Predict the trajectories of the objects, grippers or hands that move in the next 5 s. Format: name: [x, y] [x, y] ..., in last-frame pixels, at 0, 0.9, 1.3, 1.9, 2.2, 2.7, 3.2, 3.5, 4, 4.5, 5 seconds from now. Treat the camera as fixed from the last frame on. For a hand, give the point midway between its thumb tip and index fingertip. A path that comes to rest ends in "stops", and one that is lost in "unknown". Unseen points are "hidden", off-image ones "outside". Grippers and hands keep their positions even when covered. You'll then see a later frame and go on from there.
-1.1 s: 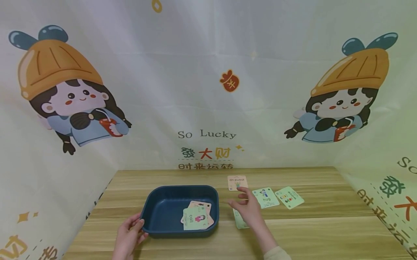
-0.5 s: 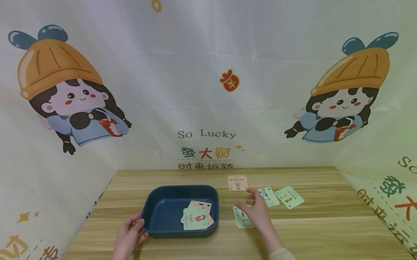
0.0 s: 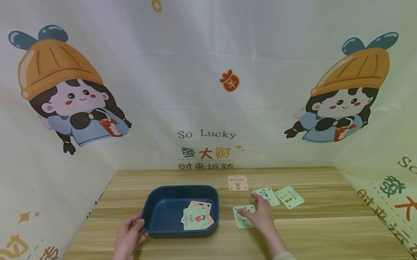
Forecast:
green "visit" flashcard: [246, 217] [246, 216] [245, 216] [244, 215] [243, 214] [241, 214] [241, 215] [241, 215] [241, 217] [241, 212] [244, 204]
right hand: [238, 196] [240, 204] [240, 206] [240, 208] [239, 209] [240, 211] [243, 211] [244, 212] [245, 213] [245, 212] [244, 207]

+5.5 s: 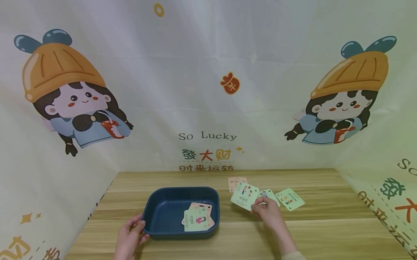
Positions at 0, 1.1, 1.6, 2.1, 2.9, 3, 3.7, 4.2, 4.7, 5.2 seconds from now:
green "visit" flashcard: [245, 196] [233, 186] [224, 186] [213, 189] [202, 194] [202, 194] [200, 195] [195, 215] stops
right hand: [245, 200] [235, 191] [227, 190] [218, 191] [210, 195] [209, 195] [207, 193] [211, 188] [216, 186] [220, 186]

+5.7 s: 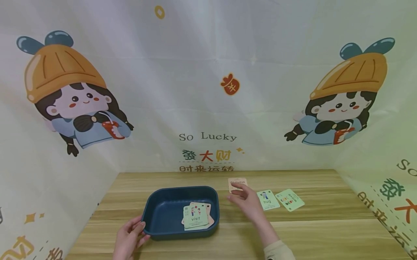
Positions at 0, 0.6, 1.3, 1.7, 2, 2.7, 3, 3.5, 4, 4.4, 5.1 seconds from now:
right hand: [223, 185] [229, 185] [238, 184] [244, 182] [249, 182] [258, 179] [263, 179] [270, 180] [275, 182] [278, 184] [279, 190]

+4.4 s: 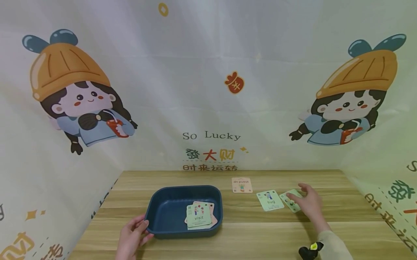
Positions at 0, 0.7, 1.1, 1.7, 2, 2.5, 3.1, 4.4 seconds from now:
green "wave" flashcard: [294, 201] [294, 200] [294, 200] [295, 201] [296, 203] [296, 206] [296, 205] [285, 191]
right hand: [283, 184] [284, 190] [282, 192] [283, 193] [284, 195] [289, 199] [292, 197] [284, 186]

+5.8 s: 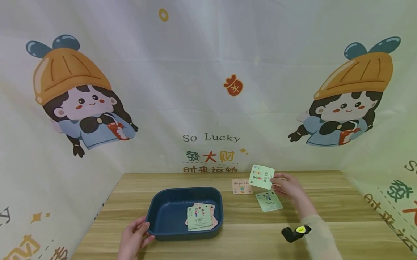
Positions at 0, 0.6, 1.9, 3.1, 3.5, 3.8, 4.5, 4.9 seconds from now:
green "wave" flashcard: [261, 177] [244, 175] [220, 184] [203, 202] [201, 201] [200, 200] [199, 219] [199, 219]
right hand: [261, 175] [246, 173] [223, 178] [208, 191] [206, 190] [205, 188] [210, 184] [214, 183]

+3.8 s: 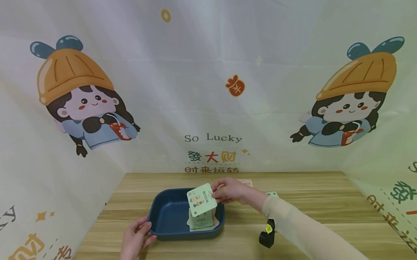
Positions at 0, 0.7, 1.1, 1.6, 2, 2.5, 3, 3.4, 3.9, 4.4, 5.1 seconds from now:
green "wave" flashcard: [202, 200] [200, 219] stops
right hand: [206, 188] [211, 184] [215, 183] [221, 184] [226, 186] [231, 186] [239, 186] [246, 184] [254, 184] [257, 186] [257, 193]

